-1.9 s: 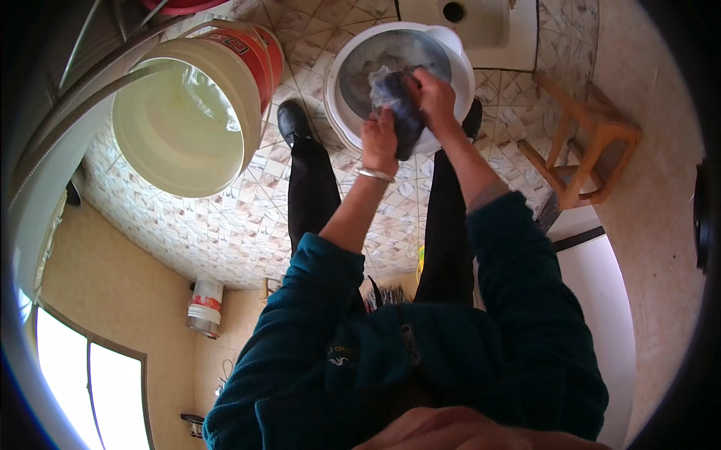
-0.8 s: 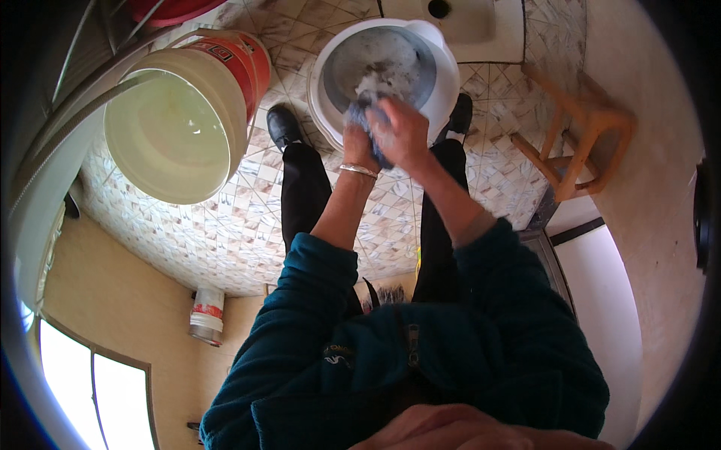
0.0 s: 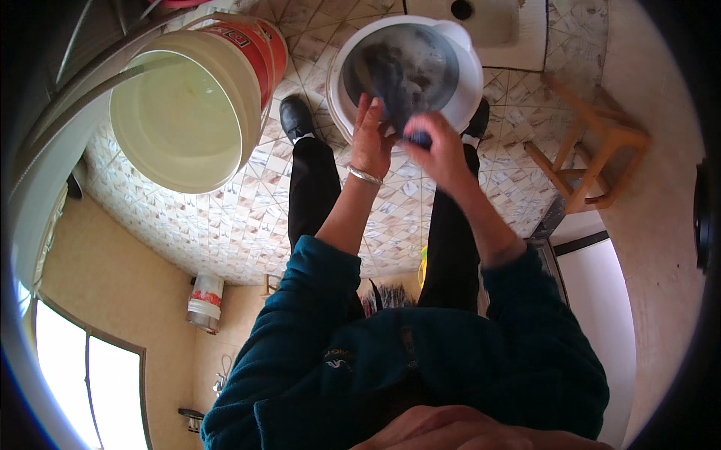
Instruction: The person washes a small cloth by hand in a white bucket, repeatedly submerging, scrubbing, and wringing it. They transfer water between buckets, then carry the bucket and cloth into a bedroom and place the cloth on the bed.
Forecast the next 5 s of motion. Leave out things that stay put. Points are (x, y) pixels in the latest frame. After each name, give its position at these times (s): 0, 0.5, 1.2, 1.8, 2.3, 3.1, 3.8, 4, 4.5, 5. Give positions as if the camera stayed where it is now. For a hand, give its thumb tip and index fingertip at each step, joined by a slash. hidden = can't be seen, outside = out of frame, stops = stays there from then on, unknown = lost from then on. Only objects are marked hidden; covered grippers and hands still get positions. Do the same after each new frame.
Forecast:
small blue-gray cloth: (397, 101) (404, 129) (390, 73) (389, 88) (390, 87) (394, 81) (393, 136) (385, 117) (385, 80) (394, 139)
left hand: (376, 103)/(376, 94) (390, 112)/(402, 100) (368, 105)/(361, 97) (385, 118)/(373, 104) (379, 111)/(374, 103) (381, 102)/(372, 89) (390, 101)/(386, 82) (398, 109)/(403, 101) (370, 114)/(365, 103) (392, 104)/(392, 93)
right hand: (407, 144)/(411, 129) (411, 97)/(411, 88) (439, 86)/(436, 69) (404, 93)/(393, 64) (421, 120)/(414, 106) (418, 66)/(415, 59) (392, 194)/(398, 186) (379, 136)/(392, 131) (401, 67)/(398, 64) (388, 197)/(396, 189)

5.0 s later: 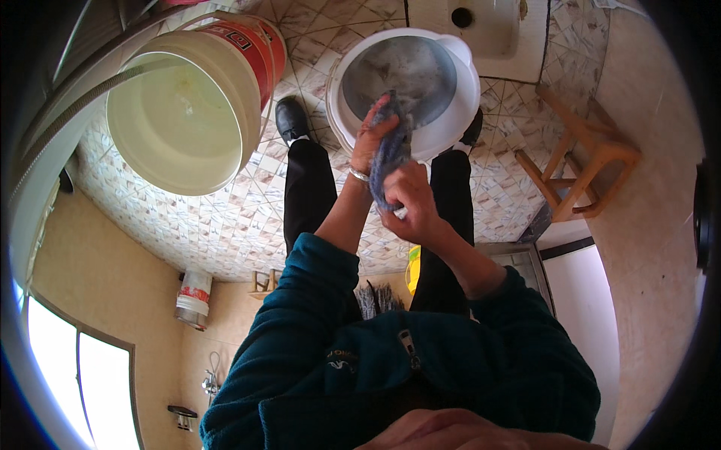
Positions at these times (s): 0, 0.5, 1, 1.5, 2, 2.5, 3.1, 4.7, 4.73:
small blue-gray cloth: (391, 148) (395, 106) (387, 103) (388, 121) (384, 94) (388, 99) (399, 133) (393, 117) (394, 116)
left hand: (390, 113)/(390, 101) (387, 114)/(380, 107) (376, 110)/(364, 95) (381, 115)/(389, 109) (392, 130)/(392, 126) (382, 134)/(382, 119) (400, 121)/(402, 114) (380, 114)/(386, 102) (383, 115)/(388, 104)
right hand: (383, 205)/(391, 199) (408, 80)/(414, 78) (403, 145)/(403, 139) (384, 125)/(394, 125) (411, 115)/(420, 98) (394, 88)/(389, 82) (383, 172)/(393, 151) (383, 121)/(393, 111) (385, 115)/(394, 106)

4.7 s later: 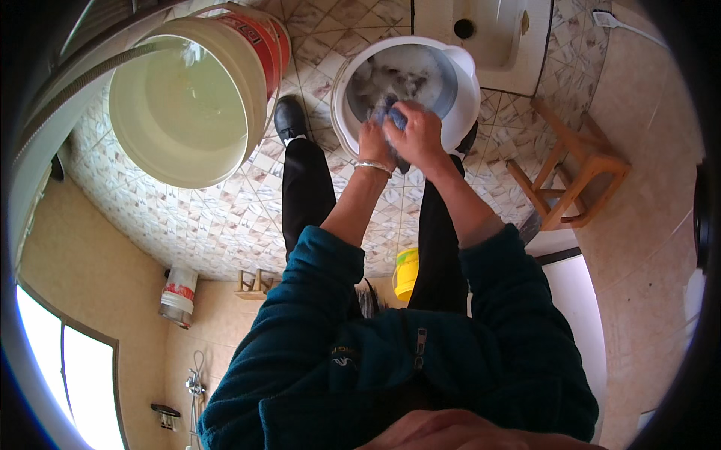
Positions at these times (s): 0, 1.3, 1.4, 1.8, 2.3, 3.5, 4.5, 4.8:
small blue-gray cloth: (394, 120) (392, 136) (399, 121) (378, 89) (393, 166) (384, 113) (396, 164) (396, 128)
left hand: (383, 118)/(389, 109) (378, 108)/(394, 107) (380, 110)/(393, 106) (353, 111)/(352, 105) (376, 110)/(364, 95) (394, 125)/(385, 118) (391, 112)/(381, 102) (396, 120)/(405, 117)
right hand: (387, 119)/(396, 111) (379, 135)/(389, 121) (386, 113)/(398, 101) (399, 90)/(398, 73) (406, 192)/(406, 173) (429, 122)/(430, 106) (398, 211)/(393, 184) (389, 125)/(401, 121)

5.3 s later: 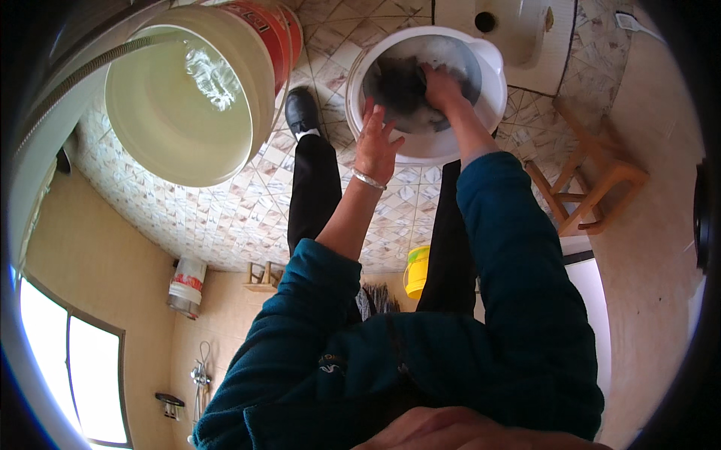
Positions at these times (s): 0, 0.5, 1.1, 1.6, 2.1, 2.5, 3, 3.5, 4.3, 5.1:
small blue-gray cloth: (400, 85) (401, 151) (412, 80) (415, 121) (415, 123) (408, 71) (382, 52) (449, 106) (440, 70) (413, 83)
left hand: (373, 110)/(368, 100) (399, 104)/(406, 98) (376, 95)/(381, 88) (391, 100)/(379, 88) (405, 110)/(412, 111) (363, 108)/(357, 93) (321, 105)/(346, 89) (345, 108)/(347, 88) (387, 126)/(381, 123) (385, 110)/(375, 121)
right hand: (424, 84)/(422, 69) (396, 186)/(406, 167) (423, 68)/(428, 58) (415, 149)/(414, 122) (407, 110)/(416, 104) (423, 79)/(416, 58) (370, 64)/(396, 47) (479, 141)/(469, 135) (430, 91)/(430, 87) (424, 79)/(420, 76)

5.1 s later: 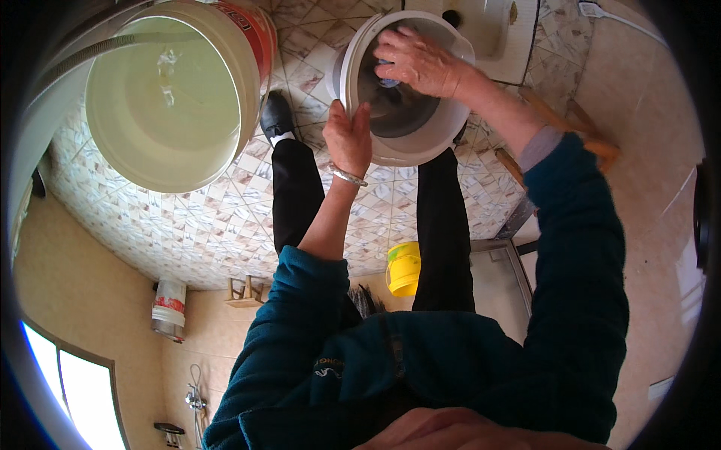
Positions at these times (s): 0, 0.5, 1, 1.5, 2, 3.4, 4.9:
small blue-gray cloth: (389, 79) (394, 125) (404, 72) (448, 46) (441, 103) (515, 83) (542, 92)
white bucket with gray band: (401, 88) (403, 85) (402, 84) (408, 86) (440, 80) (518, 91) (476, 71)
left hand: (364, 105)/(354, 116) (367, 99)/(358, 108) (365, 99)/(356, 105) (376, 104)/(367, 114) (406, 98)/(396, 112) (542, 94)/(520, 80) (494, 146)/(493, 121)
right hand: (399, 74)/(394, 72) (407, 126)/(404, 121) (405, 81)/(400, 67) (459, 47)/(470, 39) (436, 140)/(439, 116) (500, 138)/(490, 99) (550, 104)/(545, 92)

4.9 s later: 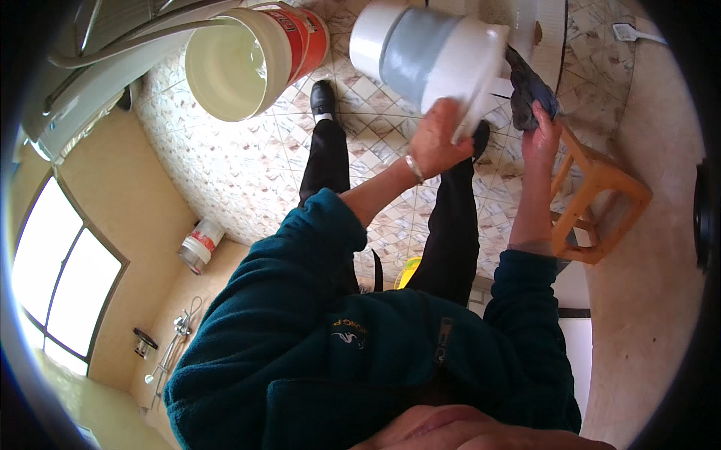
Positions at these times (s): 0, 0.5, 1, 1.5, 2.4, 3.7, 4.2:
small blue-gray cloth: (530, 92) (508, 92) (471, 116) (505, 103) (515, 93) (551, 96) (557, 110)
white bucket with gray band: (428, 58) (402, 96) (378, 106) stops
left hand: (459, 132)/(454, 106) (363, 118)/(361, 112) (348, 115)/(333, 101) (479, 100)/(492, 96) (490, 65)/(505, 73) (560, 124)/(563, 120) (568, 138)/(566, 126)
right hand: (537, 103)/(536, 93) (524, 107)/(528, 94) (490, 146)/(498, 119) (539, 97)/(540, 75) (538, 93)/(524, 80) (608, 115)/(593, 74) (585, 79)/(571, 75)

